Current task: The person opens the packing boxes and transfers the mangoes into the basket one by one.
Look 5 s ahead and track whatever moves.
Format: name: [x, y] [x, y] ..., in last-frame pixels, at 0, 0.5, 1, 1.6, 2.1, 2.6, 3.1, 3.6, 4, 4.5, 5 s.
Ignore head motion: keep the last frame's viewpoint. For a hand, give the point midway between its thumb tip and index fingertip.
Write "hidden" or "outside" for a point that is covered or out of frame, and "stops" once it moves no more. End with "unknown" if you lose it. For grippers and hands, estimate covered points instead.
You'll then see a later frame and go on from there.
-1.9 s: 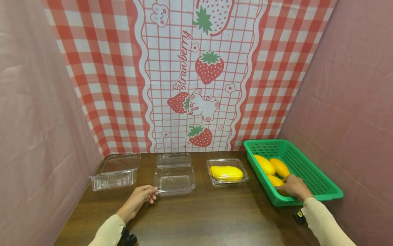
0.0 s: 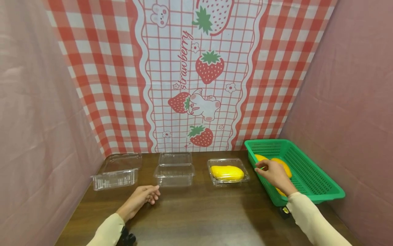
left hand: [164, 190] [175, 192] [189, 192] [205, 189] [212, 187] [218, 187] [218, 185] [215, 185] stops
right hand: [257, 167] [244, 170] [232, 175] [222, 179] [218, 179] [218, 181] [218, 181] [217, 183] [215, 182] [215, 182] [224, 183]

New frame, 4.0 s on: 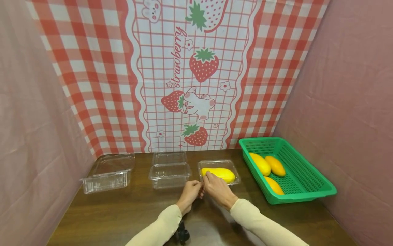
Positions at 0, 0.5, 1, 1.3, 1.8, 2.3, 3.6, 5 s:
right hand: [210, 182] [210, 182] [219, 182] [225, 182] [232, 182] [233, 179] [235, 148] [232, 162]

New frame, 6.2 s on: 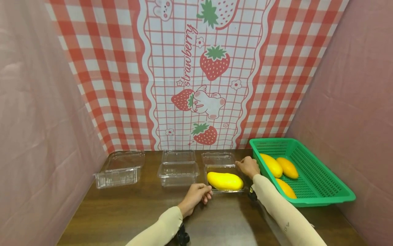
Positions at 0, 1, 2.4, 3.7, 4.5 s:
yellow mango: [225, 181] [226, 182] [224, 180] [227, 173] [236, 164]
right hand: [240, 164] [231, 169] [231, 181] [235, 174] [243, 166]

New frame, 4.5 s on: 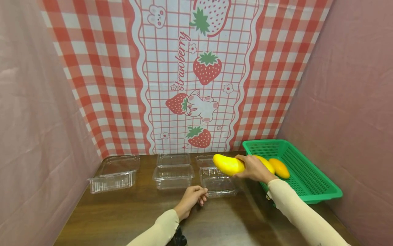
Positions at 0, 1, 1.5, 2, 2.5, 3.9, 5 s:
yellow mango: [229, 165] [241, 161] [247, 160] [254, 158] [264, 159] [289, 171] [292, 183]
right hand: [237, 167] [247, 163] [253, 162] [260, 160] [270, 161] [295, 175] [300, 186]

